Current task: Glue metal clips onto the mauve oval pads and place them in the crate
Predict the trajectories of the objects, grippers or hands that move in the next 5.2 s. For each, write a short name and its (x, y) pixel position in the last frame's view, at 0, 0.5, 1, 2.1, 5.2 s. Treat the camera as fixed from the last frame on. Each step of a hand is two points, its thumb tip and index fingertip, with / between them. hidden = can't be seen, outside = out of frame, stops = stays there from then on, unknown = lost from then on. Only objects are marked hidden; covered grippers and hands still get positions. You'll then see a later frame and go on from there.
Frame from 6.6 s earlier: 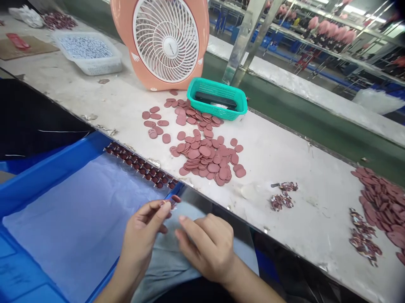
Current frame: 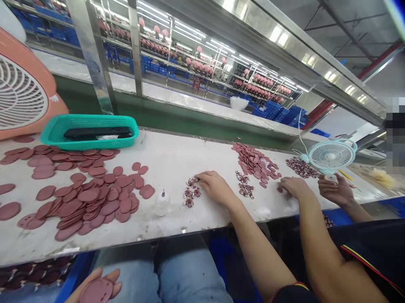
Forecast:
shiny metal clip: (194, 180) (191, 208) outside outside hidden
right hand: (199, 180)/(196, 176) (190, 200)/(184, 204) outside outside (207, 133)/(208, 131)

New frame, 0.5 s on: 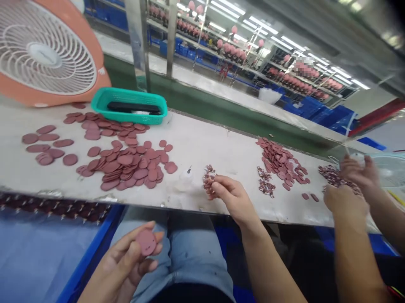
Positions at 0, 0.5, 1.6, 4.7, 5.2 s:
shiny metal clip: (211, 189) (152, 251) (146, 262) hidden hidden
right hand: (212, 180)/(204, 184) (154, 259)/(147, 257) (151, 267)/(144, 266) (231, 121)/(233, 120) (175, 106)/(177, 103)

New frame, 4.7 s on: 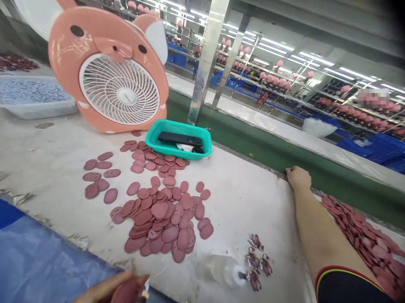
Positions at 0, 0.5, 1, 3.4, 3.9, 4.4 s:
mauve oval pad: hidden hidden hidden outside (1, 224) hidden
shiny metal clip: hidden hidden hidden outside (11, 220) hidden
shiny metal clip: hidden hidden (249, 178) (270, 219) stops
right hand: (285, 164)/(287, 162) (218, 136)/(221, 133) (243, 175)/(246, 177) unknown

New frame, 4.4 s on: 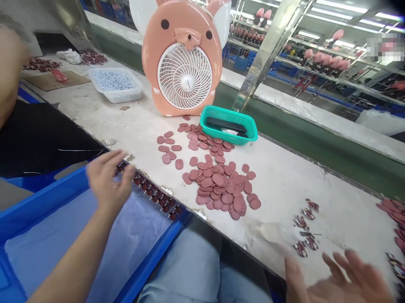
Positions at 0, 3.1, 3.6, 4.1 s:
translucent glue bottle: (278, 232) outside outside outside

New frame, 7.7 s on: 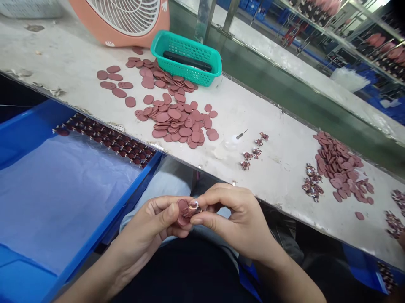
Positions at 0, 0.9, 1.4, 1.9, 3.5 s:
mauve oval pad: (182, 211) (184, 211) (185, 212) (184, 211) (172, 197)
shiny metal clip: (194, 207) (190, 219) (192, 221) (191, 221) (178, 197)
left hand: (183, 203)/(191, 217) (186, 208)/(194, 208) (190, 208)/(195, 207) (191, 207)/(195, 209) (172, 189)/(188, 196)
right hand: (189, 219)/(190, 209) (188, 228)/(189, 220) (191, 230)/(191, 223) (189, 230)/(190, 222) (179, 206)/(175, 192)

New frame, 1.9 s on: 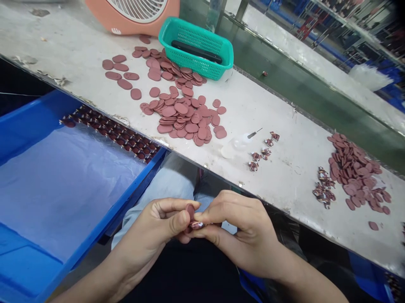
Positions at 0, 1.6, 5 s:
mauve oval pad: (189, 214) (176, 197) hidden
shiny metal clip: (196, 225) (182, 198) hidden
left hand: (197, 210)/(200, 211) (176, 189)/(192, 196) (170, 136)/(179, 122)
right hand: (193, 234)/(195, 226) (183, 207)/(179, 193) (256, 68)/(259, 65)

